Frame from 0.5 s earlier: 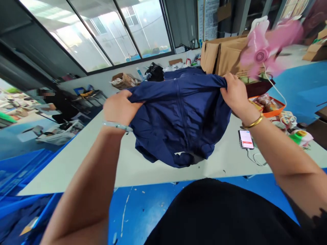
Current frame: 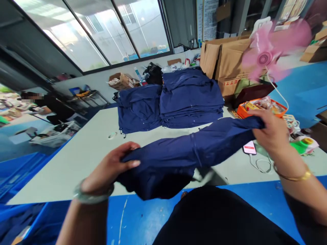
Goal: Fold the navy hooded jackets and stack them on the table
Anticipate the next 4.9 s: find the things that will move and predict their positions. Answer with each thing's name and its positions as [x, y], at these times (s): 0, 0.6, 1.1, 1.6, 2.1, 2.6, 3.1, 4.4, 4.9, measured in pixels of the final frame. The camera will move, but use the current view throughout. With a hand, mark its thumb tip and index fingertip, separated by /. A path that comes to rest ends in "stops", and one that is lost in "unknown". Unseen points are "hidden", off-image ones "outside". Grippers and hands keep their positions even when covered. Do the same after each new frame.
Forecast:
navy hooded jacket: [186, 155] [193, 148] [196, 149] [192, 150] [192, 153] [188, 155] [190, 156] [184, 152] [187, 154]
left hand: [139, 160]/[137, 153] [164, 124]/[157, 116] [176, 169]/[172, 160] [170, 164]/[168, 156] [173, 175]/[170, 166] [169, 179]/[166, 170] [166, 178]/[165, 170] [163, 159]/[167, 159] [157, 145]/[163, 139]
right hand: [254, 128]/[246, 114] [208, 116]/[210, 108] [212, 161]/[213, 153] [210, 164]/[211, 156] [208, 169]/[208, 161] [205, 175]/[205, 165] [206, 171]/[206, 163] [178, 160]/[178, 163] [192, 164]/[193, 167]

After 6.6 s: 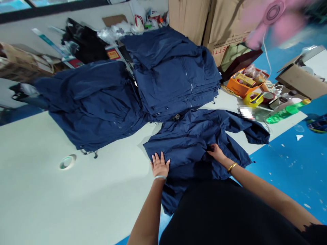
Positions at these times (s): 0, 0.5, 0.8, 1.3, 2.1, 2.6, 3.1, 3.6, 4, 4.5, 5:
navy hooded jacket: [189, 148] [193, 147] [191, 144] [190, 144] [194, 143] [191, 147] [189, 147] [190, 147] [191, 149] [191, 149] [188, 148]
left hand: [168, 160]/[161, 153] [174, 155]/[164, 149] [175, 146]/[167, 141] [173, 145]/[166, 141] [194, 150]/[189, 143] [163, 156]/[169, 150] [160, 153]/[170, 146] [169, 165]/[170, 160] [185, 170]/[166, 163] [163, 167]/[153, 166] [166, 171]/[154, 165]
right hand: [209, 151]/[209, 147] [216, 134]/[216, 125] [201, 141]/[198, 135] [201, 139]/[198, 135] [239, 118]/[238, 122] [207, 157]/[207, 156] [216, 142]/[210, 138] [217, 131]/[212, 130] [202, 125]/[197, 125] [205, 117]/[203, 114] [212, 143]/[209, 134]

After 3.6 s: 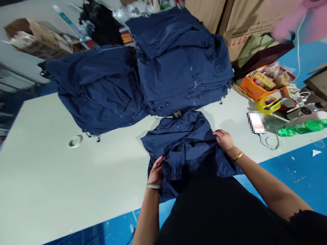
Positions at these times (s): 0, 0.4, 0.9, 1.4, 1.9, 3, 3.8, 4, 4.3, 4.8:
navy hooded jacket: [185, 148] [186, 150] [186, 150] [183, 149] [185, 145] [182, 146] [187, 159] stops
left hand: [161, 163]/[163, 158] [177, 171]/[160, 160] [155, 164]/[146, 160] [158, 168]/[147, 159] [179, 157]/[177, 147] [165, 126]/[164, 127] [174, 162]/[176, 159] stops
right hand: [217, 136]/[211, 134] [202, 127]/[197, 126] [206, 120]/[205, 115] [210, 147]/[208, 137] [201, 142]/[200, 134] [189, 122]/[187, 121] [190, 145]/[191, 137] [190, 145]/[189, 136] [192, 138]/[191, 138] [194, 142]/[193, 141]

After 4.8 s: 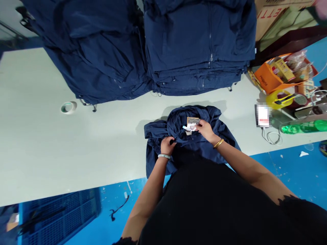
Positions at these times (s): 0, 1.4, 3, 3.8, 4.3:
navy hooded jacket: [188, 143] [186, 139] [187, 137] [224, 106] outside
left hand: [174, 143]/[175, 141] [169, 121]/[167, 122] [163, 130]/[162, 127] [166, 103]/[167, 103] outside
right hand: [195, 126]/[194, 124] [203, 101]/[199, 102] [204, 112]/[204, 110] [279, 85]/[281, 75] unknown

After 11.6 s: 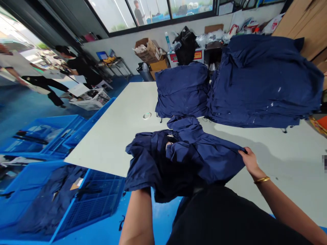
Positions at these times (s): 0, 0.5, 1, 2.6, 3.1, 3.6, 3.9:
navy hooded jacket: [179, 158] [183, 157] [183, 162] [156, 155] stops
navy hooded jacket: [182, 88] [182, 88] [182, 88] [178, 85] [175, 105] [217, 131] [267, 163]
right hand: [238, 150]/[239, 151] [206, 146]/[204, 137] [190, 136]/[190, 130] [193, 81]/[198, 81] [184, 100]/[179, 97] [247, 114]/[250, 116] outside/[326, 143]

